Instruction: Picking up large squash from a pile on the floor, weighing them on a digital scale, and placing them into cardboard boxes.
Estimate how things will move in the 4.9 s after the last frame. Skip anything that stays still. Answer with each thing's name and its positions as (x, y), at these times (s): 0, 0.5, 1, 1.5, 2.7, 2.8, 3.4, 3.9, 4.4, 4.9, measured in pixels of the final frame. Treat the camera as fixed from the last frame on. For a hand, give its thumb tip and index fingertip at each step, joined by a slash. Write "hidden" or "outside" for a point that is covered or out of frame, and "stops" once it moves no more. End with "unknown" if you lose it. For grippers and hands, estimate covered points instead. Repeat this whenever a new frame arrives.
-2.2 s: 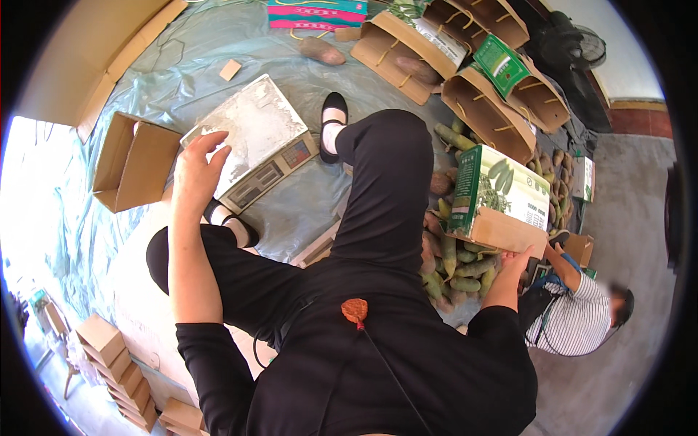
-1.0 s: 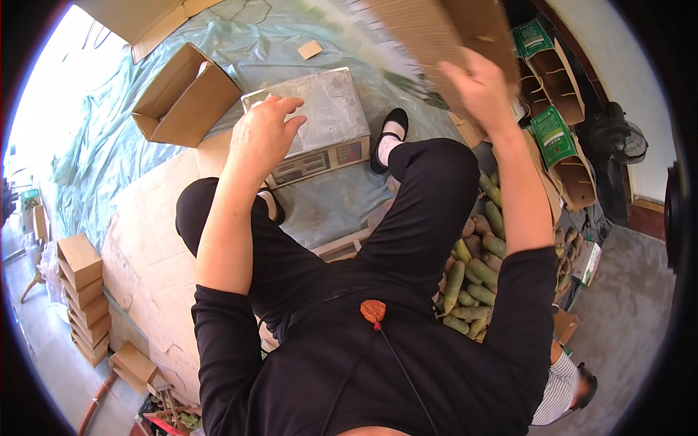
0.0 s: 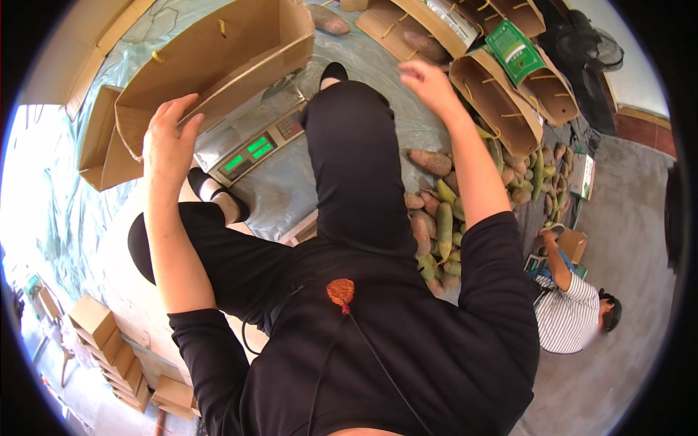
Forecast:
printed cardboard box with yellow handles: (213, 74) (211, 83) (218, 81) (210, 83) (214, 93) (220, 89) (229, 88) (224, 88) stops
long brown squash: hidden hidden (422, 217) (433, 127) hidden hidden hidden hidden hidden hidden
left hand: (196, 116)/(193, 97) (187, 131)/(183, 111) (200, 145)/(199, 132) (206, 141)/(206, 123) (207, 151)/(213, 137) (208, 150)/(212, 135) (211, 145)/(211, 128) (204, 148)/(206, 132) (202, 149)/(203, 134) (206, 151)/(210, 135)
right hand: (400, 79)/(399, 68) (405, 213)/(413, 196) (413, 228)/(420, 215) (439, 132)/(445, 108) (238, 43)/(235, 31) (311, 14)/(304, 1) (406, 164)/(412, 157) (372, 206)/(381, 190) (410, 195)/(425, 181) (412, 204)/(425, 190)

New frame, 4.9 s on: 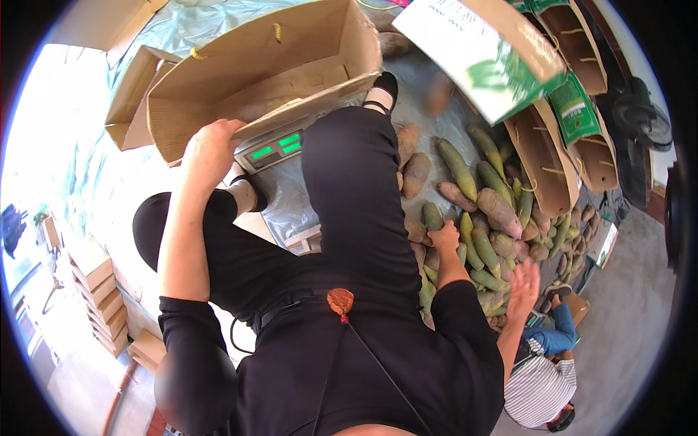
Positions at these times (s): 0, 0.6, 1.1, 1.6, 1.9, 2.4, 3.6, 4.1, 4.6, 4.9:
dark green squash: (434, 220) (463, 121) (245, 62) (259, 90) stops
tapered brown squash: (416, 231) (416, 231) (416, 231) (416, 231) (416, 231) (412, 226) (450, 54) (309, 75) stops
left hand: (233, 143)/(240, 127) (235, 143)/(247, 129) (239, 142)/(247, 130) (234, 133)/(241, 118) (235, 136)/(240, 119) (230, 135)/(236, 119) (247, 137)/(253, 129) (255, 137)/(259, 131) (249, 134)/(256, 130) (247, 138)/(253, 128)
right hand: (431, 235)/(447, 224) (460, 150)/(477, 127) (257, 70)/(251, 39) (440, 116)/(441, 105) (448, 196)/(451, 191) (416, 232)/(418, 214) (447, 79)/(486, 40) (373, 41)/(385, 20) (418, 214)/(426, 206) (414, 249)/(420, 242)

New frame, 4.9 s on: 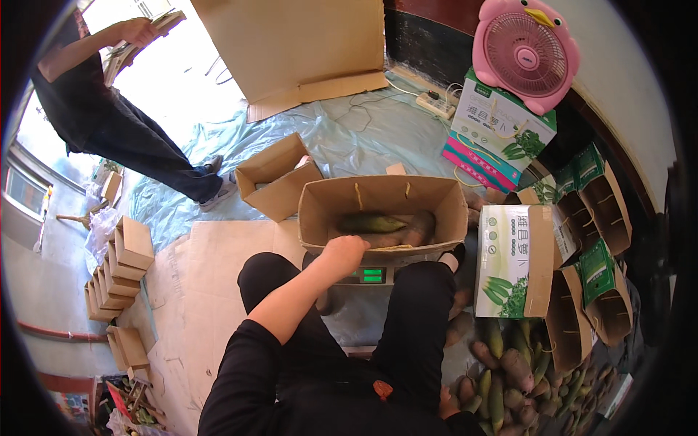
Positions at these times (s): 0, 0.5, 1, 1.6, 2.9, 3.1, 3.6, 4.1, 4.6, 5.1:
right hand: (431, 395)/(438, 391) (431, 395)/(437, 389) (432, 380)/(438, 373) (441, 382)/(448, 375) (432, 222)/(440, 201) (466, 235)/(471, 223) (458, 335)/(460, 332) (440, 364)/(443, 364) (434, 367)/(437, 368) (431, 371)/(435, 372)

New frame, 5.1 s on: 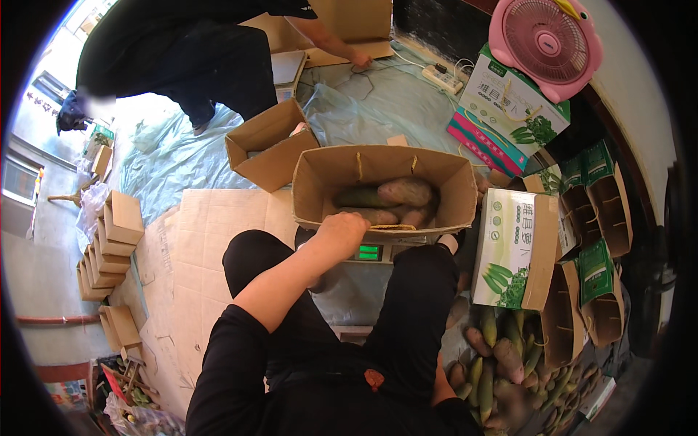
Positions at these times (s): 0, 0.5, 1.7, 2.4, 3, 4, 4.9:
long green squash: (489, 326) (489, 326) (489, 326) (481, 322) (453, 344) (502, 216) (361, 200)
left hand: (350, 237)/(359, 230) (351, 235)/(359, 230) (349, 233)/(355, 222) (354, 235)/(360, 228) (351, 233)/(359, 229) (338, 227)/(338, 225) (336, 225)/(342, 222)
right hand: (422, 352)/(425, 353) (418, 349)/(421, 351) (444, 347)/(446, 343) (475, 336)/(491, 331) (444, 354)/(449, 355) (502, 268)/(516, 240) (483, 239)/(486, 226)

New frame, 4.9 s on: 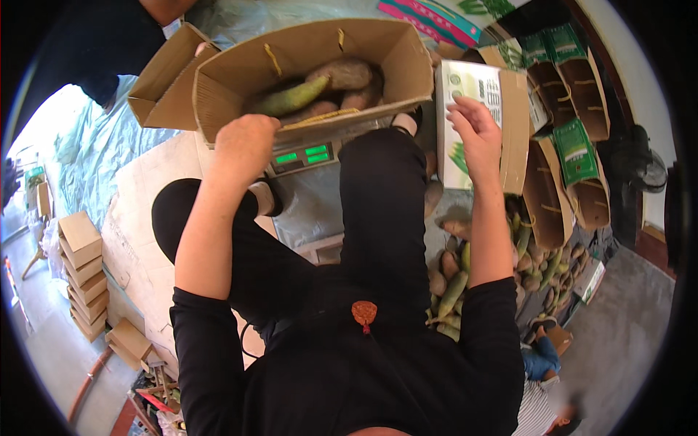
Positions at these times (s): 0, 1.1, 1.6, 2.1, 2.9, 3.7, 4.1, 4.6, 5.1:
long green squash: (489, 281) (489, 281) (489, 281) (489, 281) (489, 281) (495, 261) (549, 147) (349, 106) (349, 106)
left hand: (265, 139)/(271, 133) (287, 143)/(289, 125) (286, 144)/(289, 128) (278, 139)/(282, 119) (285, 142)/(289, 126) (289, 140)/(294, 130) (284, 139)/(289, 130) (286, 141)/(290, 130) (281, 140)/(287, 122)
right hand: (451, 116)/(452, 101) (425, 225)/(432, 219) (425, 221)/(432, 215) (419, 242)/(424, 238) (473, 275)/(483, 260) (486, 261)/(499, 249) (584, 184)/(600, 167) (450, 114)/(457, 97) (406, 245)/(409, 238)

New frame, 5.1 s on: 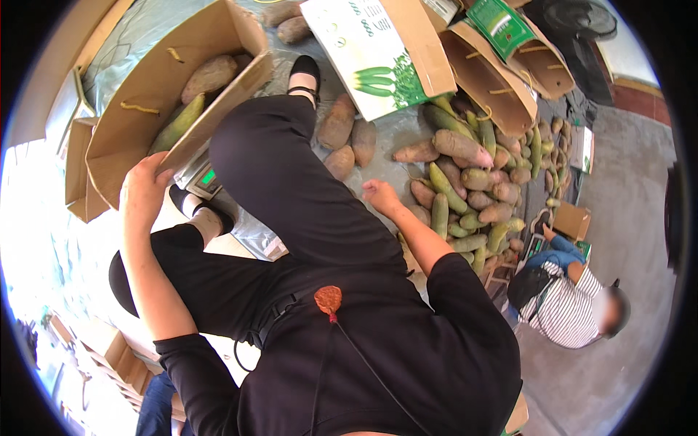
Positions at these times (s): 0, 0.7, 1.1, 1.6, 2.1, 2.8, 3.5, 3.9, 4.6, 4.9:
printed cardboard box with yellow handles: (178, 104) (178, 102) (181, 109) (177, 115) (177, 112) (173, 106) (166, 109) (167, 115) (170, 118) (172, 117)
curved green squash: (447, 187) (447, 187) (447, 187) (447, 187) (451, 186) (427, 181) (346, 20) (161, 113) stops
right hand: (364, 193)/(364, 185) (423, 179)/(435, 164) (412, 185)/(414, 173) (388, 189)/(388, 177) (426, 180)/(432, 164) (422, 186)/(426, 170) (410, 23)/outside (265, 40)/(266, 17) (359, 186)/(360, 181) (352, 194)/(353, 188)

